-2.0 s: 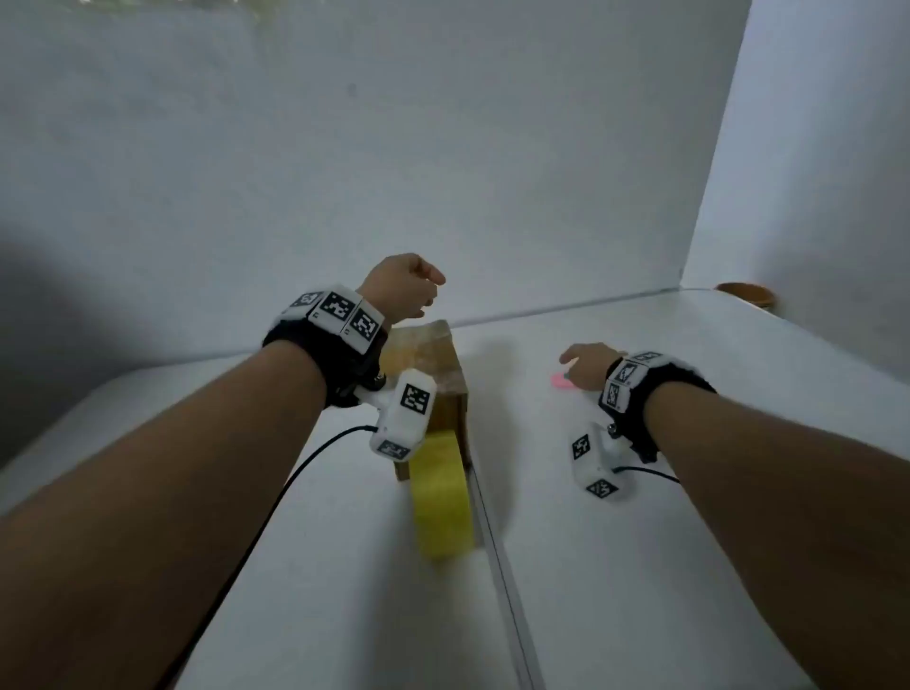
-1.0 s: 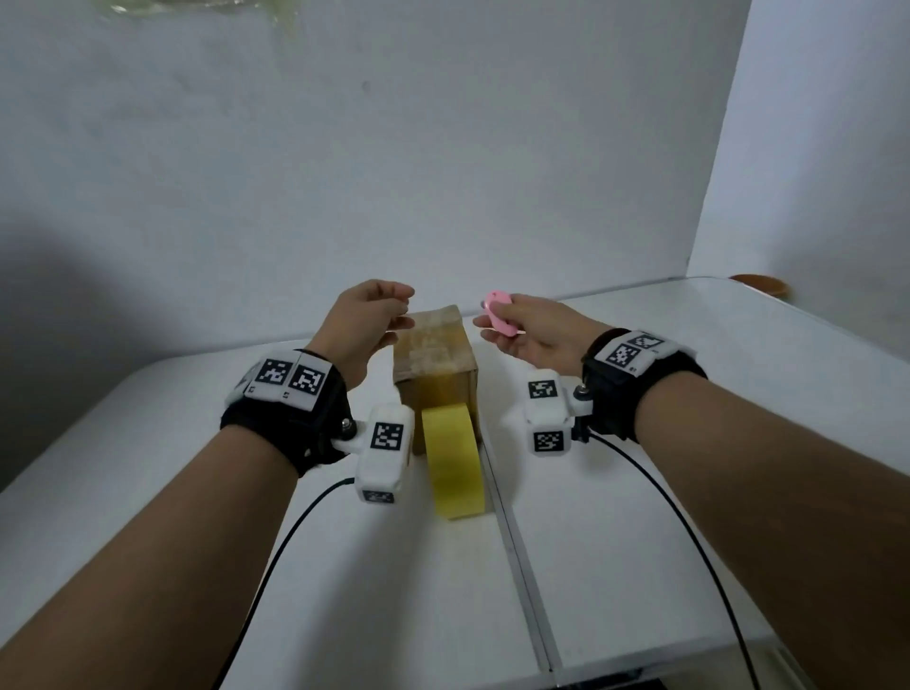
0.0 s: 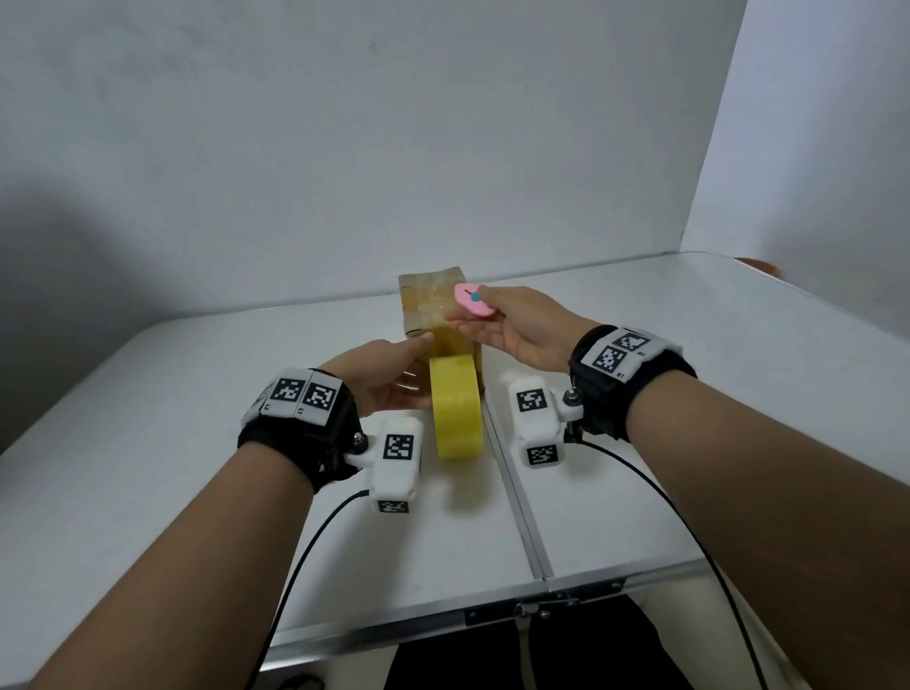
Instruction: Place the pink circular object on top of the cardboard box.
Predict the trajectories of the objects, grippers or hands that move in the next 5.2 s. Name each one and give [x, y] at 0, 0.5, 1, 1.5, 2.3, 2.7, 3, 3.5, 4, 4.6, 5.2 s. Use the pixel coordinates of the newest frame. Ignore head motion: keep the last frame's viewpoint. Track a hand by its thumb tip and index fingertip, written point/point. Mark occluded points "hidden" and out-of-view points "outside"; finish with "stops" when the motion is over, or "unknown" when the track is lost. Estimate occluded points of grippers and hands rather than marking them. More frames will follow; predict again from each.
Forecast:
pink round cutter: [473, 299] [462, 294] [455, 323] [452, 334] [440, 334] [445, 331] [440, 341] [437, 342] [446, 345] [451, 341] [445, 277]
yellow tape roll: [456, 405] [455, 405] [456, 411] [455, 416] [452, 414] [450, 415] [447, 415] [452, 414] [451, 415] [440, 420] [355, 388]
left hand: [437, 338]/[440, 367] [450, 347]/[454, 375] [452, 353]/[461, 380] [451, 363]/[458, 384] [445, 359]/[451, 383] [440, 363]/[446, 367] [439, 361]/[449, 364] [443, 363]/[454, 366] [445, 361]/[452, 366] [433, 369]/[446, 369] [357, 339]/[368, 337]
right hand: [479, 290]/[462, 297] [465, 294]/[451, 290] [453, 325]/[460, 328] [447, 344]/[455, 343] [435, 343]/[450, 341] [437, 339]/[438, 341] [437, 347]/[442, 350] [437, 351]/[447, 353] [451, 342]/[464, 347] [462, 349]/[468, 345] [449, 280]/[443, 293]

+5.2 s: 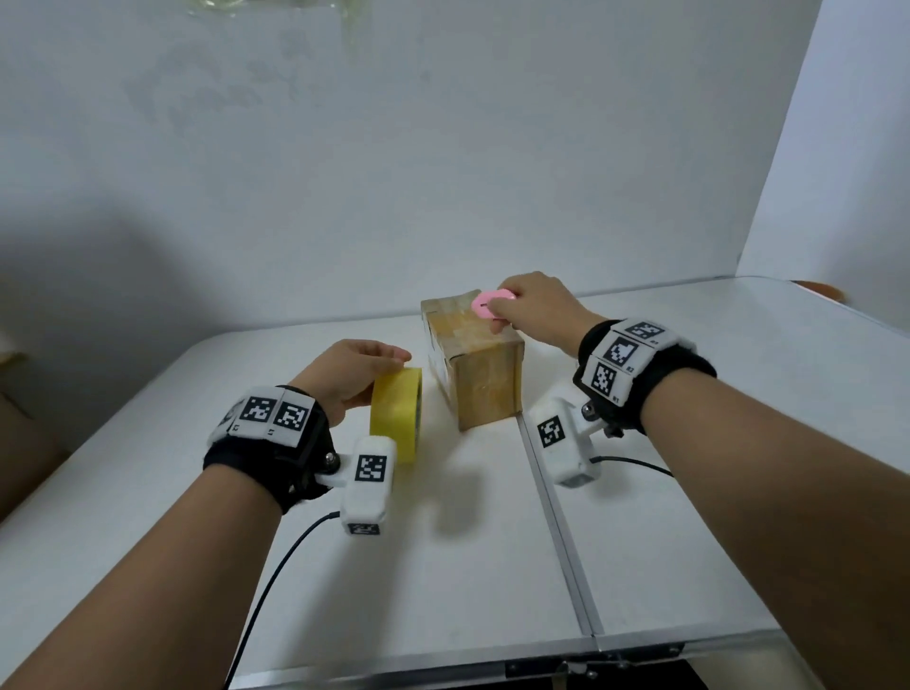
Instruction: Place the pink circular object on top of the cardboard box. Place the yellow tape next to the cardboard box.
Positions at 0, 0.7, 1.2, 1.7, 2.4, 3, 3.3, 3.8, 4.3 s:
pink round cutter: [491, 303] [471, 320] stops
yellow tape roll: [397, 413] [399, 387] [410, 397] [409, 396] [412, 400] [412, 398] [412, 395] [383, 387] [438, 394]
left hand: [401, 363]/[411, 361] [391, 331]/[401, 333] [459, 340]/[418, 334] [458, 342]/[417, 335] [457, 341]/[414, 333] [457, 340]/[415, 334] [457, 341]/[415, 335] [381, 331]/[386, 326] [453, 324]/[464, 309]
right hand: [495, 307]/[488, 319] [472, 310]/[474, 319] [464, 354]/[486, 322] [465, 366]/[482, 347] [447, 374]/[472, 345] [478, 387]/[483, 349] [485, 387]/[484, 352] [503, 416]/[490, 343] [540, 366]/[518, 366]

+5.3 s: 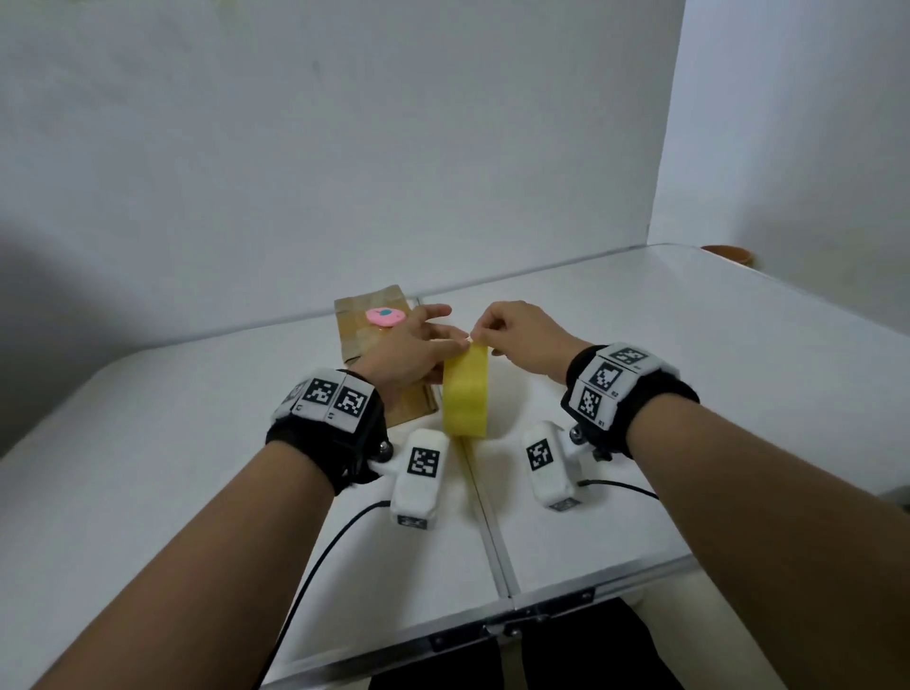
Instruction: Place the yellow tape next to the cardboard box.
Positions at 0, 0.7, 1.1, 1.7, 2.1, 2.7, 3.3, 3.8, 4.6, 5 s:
yellow tape roll: [465, 390] [468, 389] [472, 390] [456, 400] [478, 405] [470, 397] [471, 398] [471, 396] [474, 402] [476, 386]
left hand: [469, 341]/[455, 311] [470, 337]/[454, 322] [458, 328]/[449, 308] [446, 331]/[445, 336] [450, 346]/[451, 338] [448, 338]/[434, 317] [444, 337]/[447, 328] [446, 330]/[448, 331] [449, 332]/[448, 341] [449, 339]/[446, 343]
right hand: [474, 331]/[475, 338] [469, 316]/[469, 323] [468, 317]/[469, 323] [458, 321]/[461, 330] [465, 326]/[464, 330] [467, 329]/[471, 308] [470, 334]/[460, 326] [470, 334]/[462, 331] [453, 361]/[467, 331] [458, 366]/[469, 306]

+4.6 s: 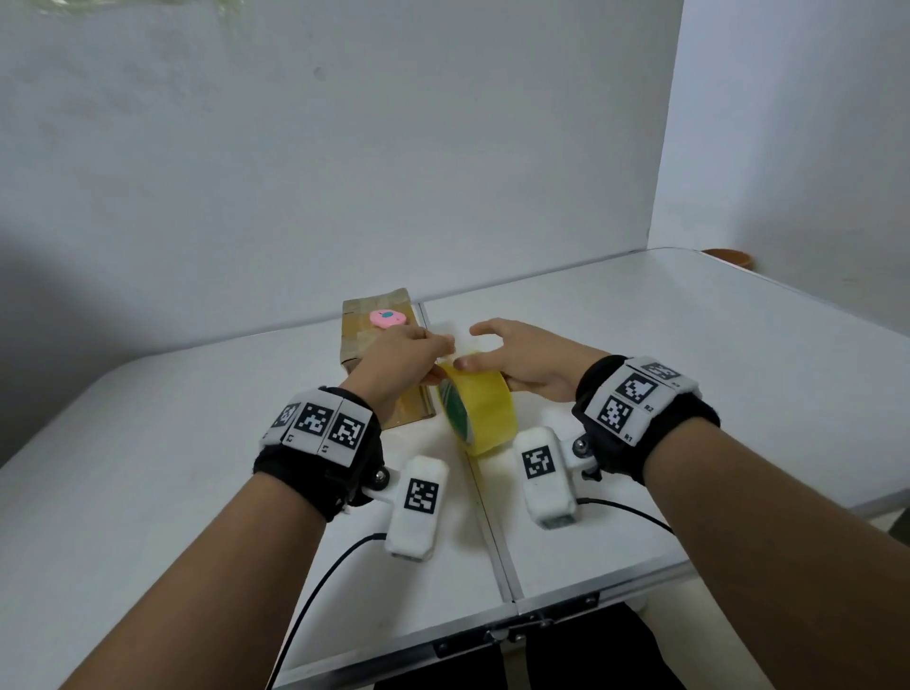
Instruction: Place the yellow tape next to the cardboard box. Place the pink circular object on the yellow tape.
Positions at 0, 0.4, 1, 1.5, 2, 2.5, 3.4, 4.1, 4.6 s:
pink round cutter: [387, 317] [387, 317] [387, 317] [387, 317] [387, 317] [387, 317] [373, 310] [553, 271] [532, 299]
yellow tape roll: [476, 405] [478, 390] [473, 365] [507, 354] [525, 324] [526, 323] [535, 315] stops
left hand: [451, 337]/[450, 345] [451, 343]/[447, 347] [456, 324]/[441, 317] [432, 326]/[443, 314] [429, 259]/[436, 254] [433, 258]/[440, 249] [312, 336]/[328, 314] [439, 254]/[458, 238] [480, 281]/[498, 270]
right hand: [455, 365]/[469, 335] [460, 370]/[470, 311] [459, 320]/[447, 332] [487, 342]/[488, 325] [526, 318]/[519, 316] [521, 318]/[519, 319] [374, 308]/[377, 313] [565, 273]/[562, 271] [538, 298]/[536, 295]

